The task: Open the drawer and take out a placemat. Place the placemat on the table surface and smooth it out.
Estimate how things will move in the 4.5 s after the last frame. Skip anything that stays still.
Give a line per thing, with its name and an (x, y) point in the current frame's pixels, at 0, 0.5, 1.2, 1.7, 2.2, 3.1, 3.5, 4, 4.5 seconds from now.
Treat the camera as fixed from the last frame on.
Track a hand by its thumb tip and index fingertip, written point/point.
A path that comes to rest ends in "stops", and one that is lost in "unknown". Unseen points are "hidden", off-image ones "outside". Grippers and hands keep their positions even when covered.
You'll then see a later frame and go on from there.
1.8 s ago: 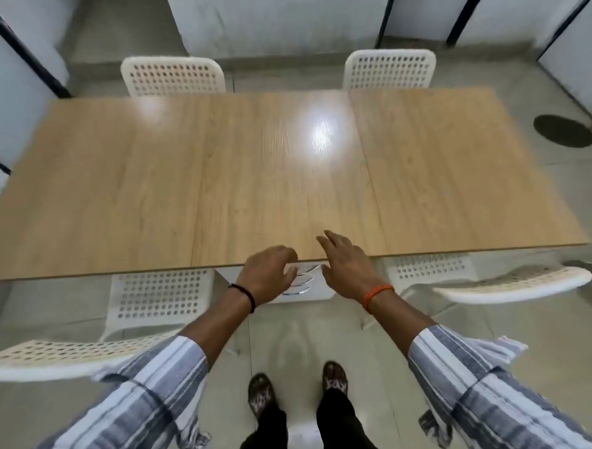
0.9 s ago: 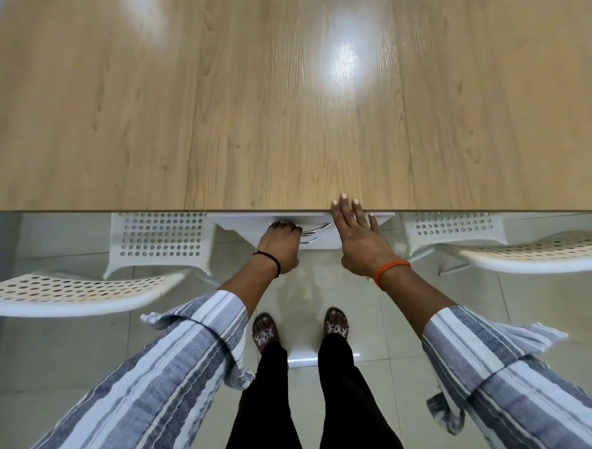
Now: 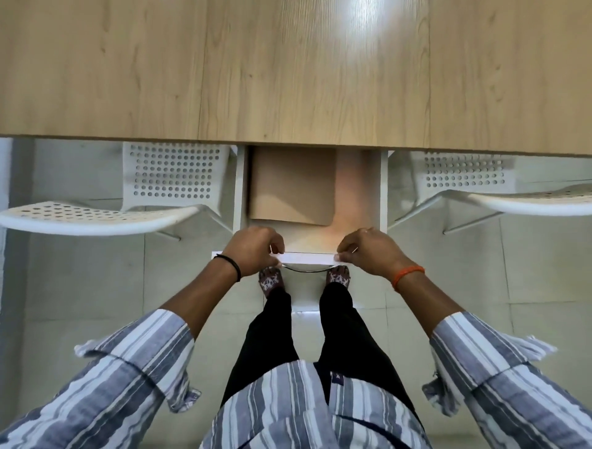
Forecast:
white drawer with metal handle: (310, 211) (310, 228) stops
stack of tan placemats: (292, 185) (292, 185) (302, 207) (296, 222) (316, 173) (279, 75) (287, 63) (309, 61) (315, 96)
left hand: (280, 262)/(282, 252) (277, 292)/(275, 278) (283, 226)/(260, 226) (273, 231)/(268, 227) (266, 175)/(263, 176) (251, 117)/(253, 125) (218, 81)/(216, 82) (209, 93)/(225, 103) (235, 106)/(243, 88)
right hand: (337, 256)/(340, 253) (330, 293)/(332, 268) (331, 243)/(346, 234) (333, 229)/(345, 227) (354, 156)/(356, 163) (344, 144)/(347, 136) (369, 91)/(368, 86) (391, 90)/(382, 101) (375, 116)/(383, 104)

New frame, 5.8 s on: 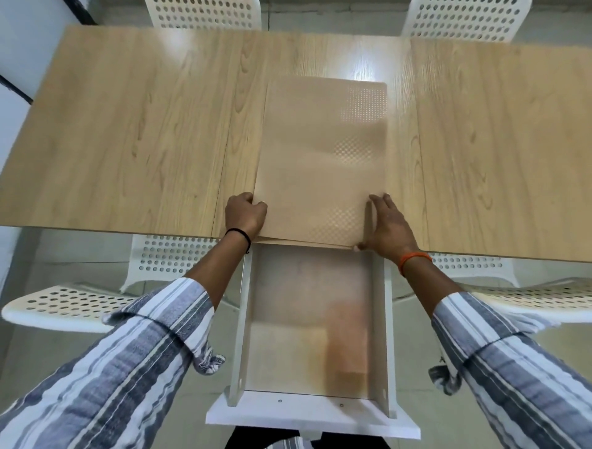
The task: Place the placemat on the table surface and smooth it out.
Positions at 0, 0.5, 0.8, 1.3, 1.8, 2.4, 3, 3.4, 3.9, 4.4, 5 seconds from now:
stack of tan placemats: (321, 162) hidden hidden hidden (296, 167) stops
tan textured placemat: hidden (321, 165) (321, 165) (319, 167) (402, 163) (558, 190) (572, 195) (575, 200) (583, 189) stops
left hand: (263, 207)/(262, 207) (259, 203)/(256, 203) (257, 203)/(254, 207) (258, 210)/(250, 202) (330, 193)/(319, 166) (486, 219)/(463, 197) (537, 230)/(533, 231) (456, 191)/(444, 187) (492, 202)/(472, 192) (494, 215)/(471, 198) (494, 222)/(471, 204)
right hand: (356, 249)/(375, 195) (359, 219)/(379, 194) (366, 220)/(388, 199) (384, 215)/(382, 194) (480, 227)/(479, 185) outside outside outside outside outside outside

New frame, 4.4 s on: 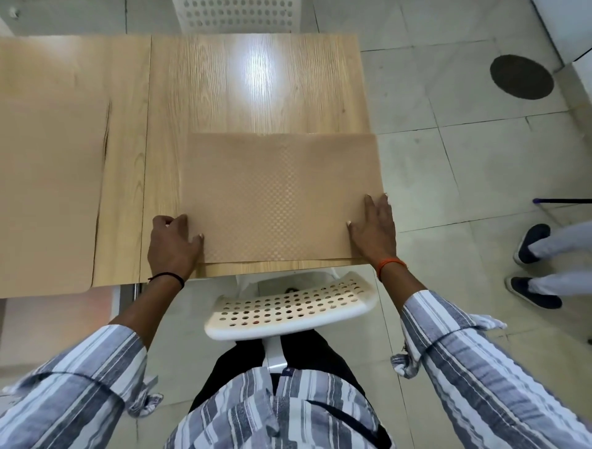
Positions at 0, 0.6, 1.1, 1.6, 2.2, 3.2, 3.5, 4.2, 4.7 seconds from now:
left hand: (201, 235)/(183, 219) (198, 243)/(179, 227) (195, 257)/(181, 244) (240, 161)/(232, 140) (241, 164)/(231, 137) (341, 231)/(339, 207) (297, 226)/(291, 198) (219, 228)/(213, 200) (257, 172)/(252, 150)
right hand: (351, 221)/(370, 195) (352, 229)/(370, 203) (354, 235)/(369, 207) (270, 170)/(274, 143) (331, 154)/(354, 132) (352, 215)/(368, 194) (353, 216)/(367, 194) (256, 230)/(259, 200) (278, 228)/(280, 196)

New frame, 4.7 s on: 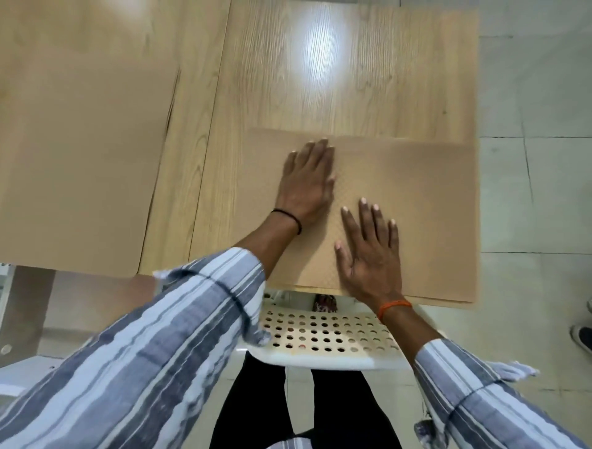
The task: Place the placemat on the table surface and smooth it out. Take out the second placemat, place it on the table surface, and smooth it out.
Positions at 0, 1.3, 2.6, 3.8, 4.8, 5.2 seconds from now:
tan textured placemat: hidden hidden (35, 175) outside outside outside
left hand: (330, 176)/(327, 148) (163, 229)/(180, 233) outside outside outside outside
right hand: (342, 245)/(352, 208) (240, 237)/(237, 229) (96, 235)/(122, 210) (59, 208)/(60, 169) outside outside

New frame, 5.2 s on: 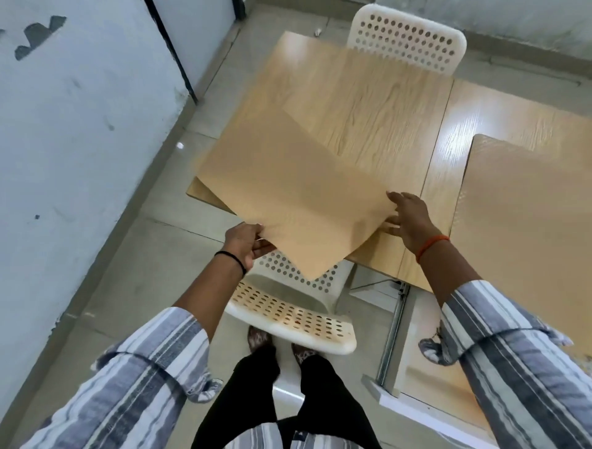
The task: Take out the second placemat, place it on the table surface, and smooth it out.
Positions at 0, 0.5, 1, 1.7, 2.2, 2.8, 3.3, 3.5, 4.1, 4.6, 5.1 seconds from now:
tan textured placemat: (291, 193) (294, 182) stops
left hand: (265, 230)/(265, 229) (298, 244)/(302, 257) (282, 236)/(281, 222) (292, 231)/(298, 204) (290, 228)/(299, 205) (288, 205)/(293, 183) (287, 205)/(294, 182) (287, 205)/(294, 183) (241, 190)/(239, 165) (251, 140)/(248, 122) (254, 133)/(256, 114)
right hand: (383, 193)/(394, 194) (352, 247)/(384, 229) (315, 250)/(335, 219) (327, 244)/(329, 219) (329, 245)/(329, 223) (311, 224)/(328, 204) (340, 241)/(364, 222) (339, 243)/(362, 223) (340, 243)/(363, 222) (344, 232)/(358, 225) (275, 146)/(284, 126)

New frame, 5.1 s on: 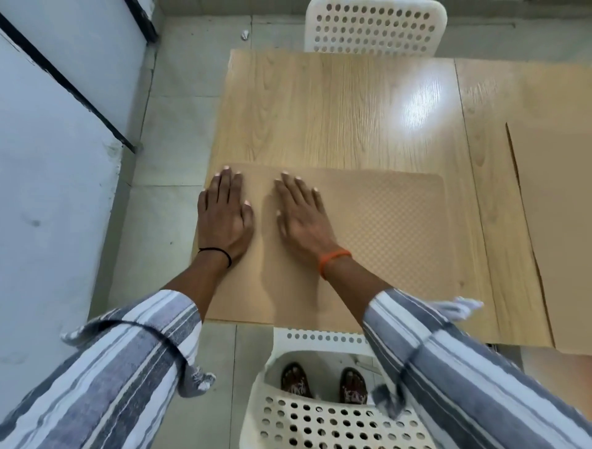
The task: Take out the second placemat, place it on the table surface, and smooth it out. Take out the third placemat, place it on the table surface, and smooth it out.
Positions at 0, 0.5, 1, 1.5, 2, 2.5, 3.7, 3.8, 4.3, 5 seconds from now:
left hand: (245, 203)/(237, 174) (243, 204)/(239, 173) (245, 206)/(238, 176) (366, 290)/(362, 253) (273, 285)/(255, 267) (534, 339)/(531, 344) outside outside outside/(589, 304) (552, 295)/(567, 275)
right hand: (281, 213)/(282, 181) (335, 190)/(357, 161) (395, 281)/(424, 250) (401, 294)/(423, 263) (408, 299)/(425, 263) outside outside outside outside outside

